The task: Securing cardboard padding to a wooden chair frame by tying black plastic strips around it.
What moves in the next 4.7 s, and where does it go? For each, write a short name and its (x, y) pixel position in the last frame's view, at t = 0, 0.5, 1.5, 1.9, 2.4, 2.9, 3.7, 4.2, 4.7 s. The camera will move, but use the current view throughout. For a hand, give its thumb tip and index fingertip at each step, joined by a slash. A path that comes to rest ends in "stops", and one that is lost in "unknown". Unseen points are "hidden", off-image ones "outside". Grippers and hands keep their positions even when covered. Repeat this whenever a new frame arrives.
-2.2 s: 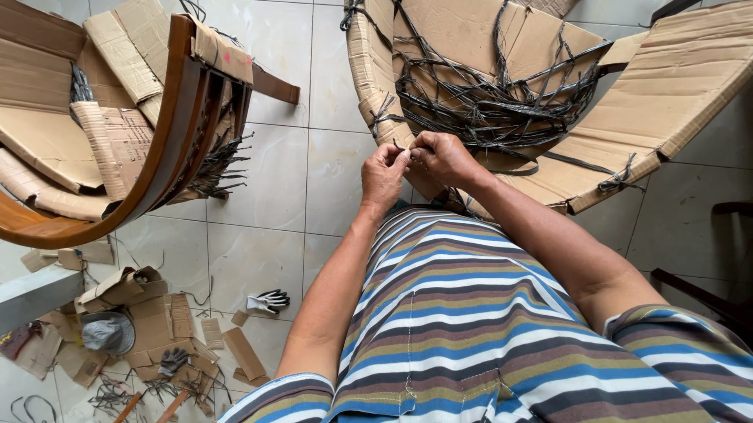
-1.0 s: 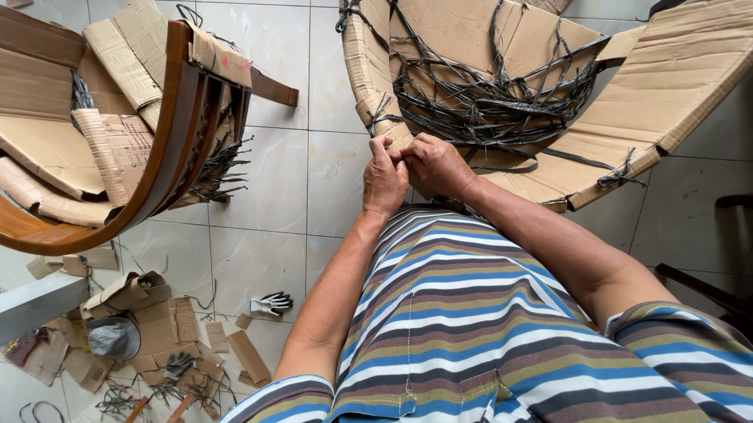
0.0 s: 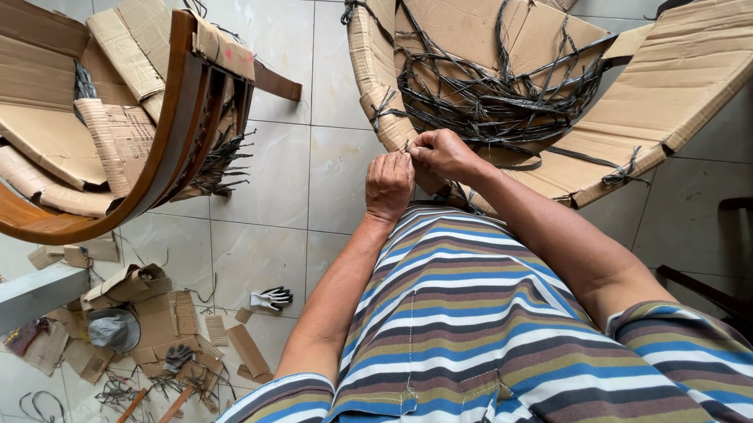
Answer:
black plastic strip: hidden hidden hidden hidden hidden hidden hidden (514, 179) (516, 127)
left hand: (409, 157)/(406, 161) (401, 167)/(400, 173) (407, 145)/(405, 148) (419, 152)/(418, 150) (414, 160)/(410, 158) (399, 144)/(394, 142) (390, 122)/(359, 119) stops
right hand: (410, 152)/(411, 156) (416, 153)/(418, 153) (423, 149)/(423, 152) (422, 147)/(423, 150) (424, 144)/(426, 148) (479, 138)/(474, 135) (488, 159)/(481, 164) (519, 133)/(518, 130) (525, 105)/(522, 106)

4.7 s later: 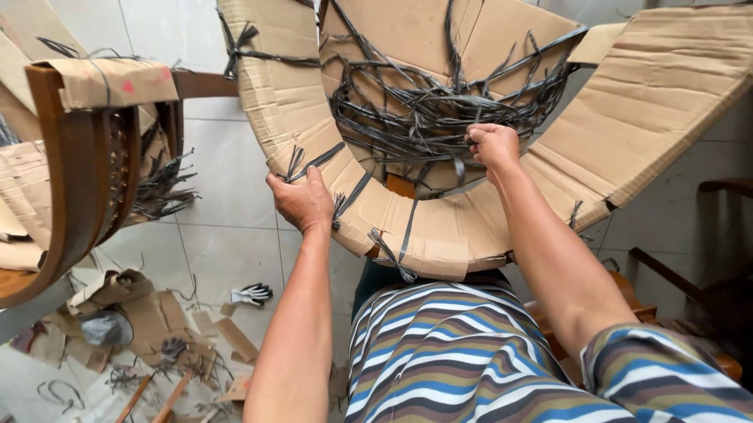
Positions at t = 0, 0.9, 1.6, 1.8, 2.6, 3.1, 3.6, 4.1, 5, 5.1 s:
black plastic strip: (464, 155) (466, 135) (402, 241) (411, 253) (628, 275) (656, 285) (694, 282) (684, 231) (616, 126) (609, 115)
left hand: (310, 172)/(273, 170) (424, 235)/(404, 196) (272, 203)/(320, 200) (239, 207)/(289, 201) (459, 218)/(473, 225) (694, 272)/(677, 277) (629, 233)/(619, 243) (609, 195)/(598, 187) (618, 82)/(584, 93) (601, 80)/(572, 89)
right hand: (472, 132)/(470, 130) (497, 190)/(515, 135) (483, 252)/(475, 249) (516, 266)/(514, 279) (701, 275)/(693, 293) (666, 295)/(638, 261) (716, 295)/(692, 289) (702, 218)/(697, 212) (574, 111)/(564, 111) (567, 113)/(557, 115)

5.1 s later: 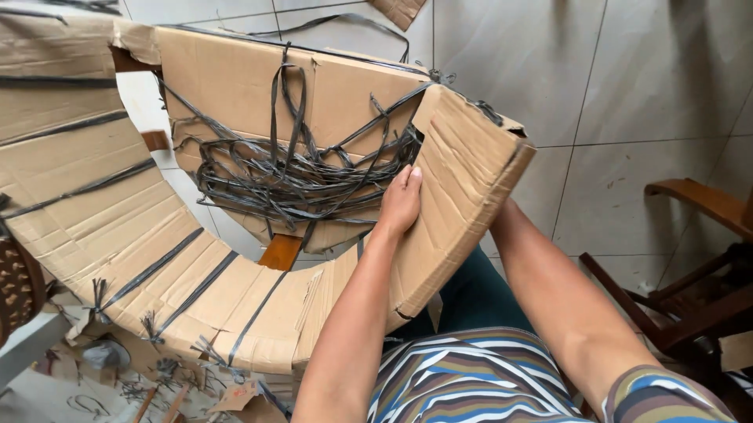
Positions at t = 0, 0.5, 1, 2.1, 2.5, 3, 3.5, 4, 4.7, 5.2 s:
black plastic strip: (448, 192) (417, 136) (513, 201) (513, 194) (508, 187) (522, 202) (523, 204) (517, 207) (485, 191) (499, 213)
left hand: (419, 168)/(411, 165) (415, 132)/(418, 135) (424, 178)/(428, 178) (519, 207)/(522, 202) (505, 196)/(509, 189) (512, 211)/(518, 202) (518, 209)/(517, 212) (518, 214)/(509, 227) (482, 167)/(479, 178) (497, 229)/(486, 212)
right hand: (414, 187)/(411, 186) (433, 173)/(434, 180) (524, 195)/(511, 209) (525, 210)/(520, 220) (521, 194)/(517, 207) (530, 209)/(525, 218) (549, 203)/(525, 188) (532, 203)/(523, 190) (496, 217)/(496, 215) (507, 213)/(496, 212)

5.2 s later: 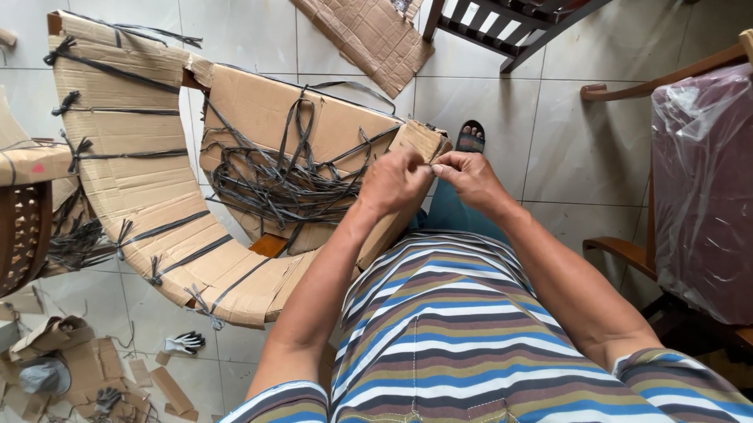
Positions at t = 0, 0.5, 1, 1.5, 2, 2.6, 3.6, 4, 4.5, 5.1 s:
black plastic strip: (428, 166) (436, 161) (450, 168) (439, 159) (434, 157) (427, 150) (428, 148) (432, 154) (433, 156) (436, 163)
left hand: (425, 172)/(421, 166) (424, 164)/(419, 169) (433, 161)/(431, 166) (440, 165)/(443, 160) (439, 167)/(440, 163) (433, 149)/(431, 149) (429, 165)/(421, 122) (428, 161)/(434, 129) (434, 167)/(430, 163) (424, 165)/(421, 167)
right hand: (433, 167)/(427, 168) (446, 153)/(442, 155) (471, 165)/(468, 176) (440, 152)/(443, 162) (440, 152)/(433, 149) (437, 157)/(439, 160) (436, 155)/(433, 155) (437, 159)/(433, 159) (436, 160)/(435, 165) (450, 154)/(452, 160)

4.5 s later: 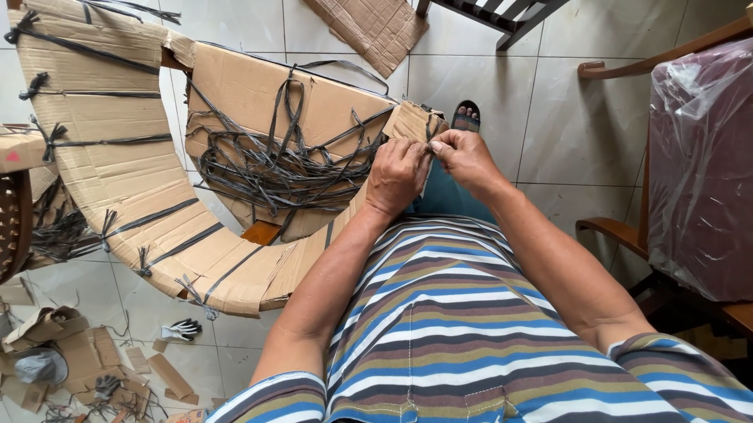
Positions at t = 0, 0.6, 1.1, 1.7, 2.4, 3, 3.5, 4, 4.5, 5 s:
black plastic strip: (428, 139) (431, 147) (411, 144) stops
black plastic strip: hidden hidden hidden hidden hidden (350, 160) (293, 196) (303, 246) (322, 253) (351, 252)
left hand: (430, 151)/(426, 147) (419, 150)/(416, 152) (397, 230)/(380, 190) (384, 249)/(358, 220) (350, 231)/(338, 242) (328, 230)/(321, 233) (338, 235)/(332, 242) (307, 245)/(328, 247) (265, 252)/(286, 251) (233, 260)/(255, 256)
right hand: (432, 143)/(430, 148) (446, 137)/(448, 143) (450, 143)/(443, 127) (396, 175)/(394, 158) (375, 167)/(377, 159) (362, 166)/(363, 160) (305, 198)/(291, 191) (349, 257)/(350, 263) (416, 253)/(413, 260) (470, 249)/(467, 257)

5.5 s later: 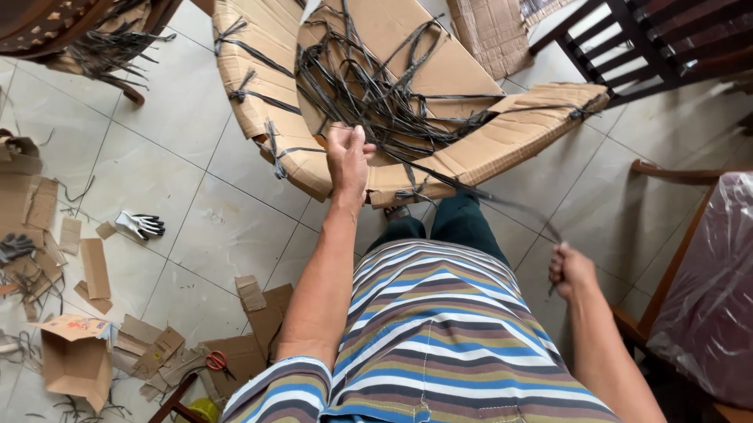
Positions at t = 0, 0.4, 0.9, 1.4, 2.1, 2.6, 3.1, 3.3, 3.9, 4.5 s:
black plastic strip: (471, 190) (508, 147) (564, 158) (508, 210) (452, 219) (509, 217) (487, 214) (480, 213) (461, 210) (465, 167)
left hand: (357, 127)/(350, 124) (501, 219)/(490, 214) (469, 212)/(468, 226) (468, 197)/(458, 217) (432, 202)/(427, 218) (401, 164)/(402, 176) (444, 141)/(445, 145) (457, 144)/(455, 147) (481, 133)/(470, 142) (423, 148)/(415, 154)
right hand: (563, 246)/(554, 251) (523, 162)/(512, 174) (599, 175)/(584, 178) (542, 232)/(574, 235) (481, 226)/(470, 231) (517, 218)/(509, 220) (489, 190)/(482, 194) (486, 194)/(479, 202) (487, 206)/(479, 209) (463, 163)/(456, 163)

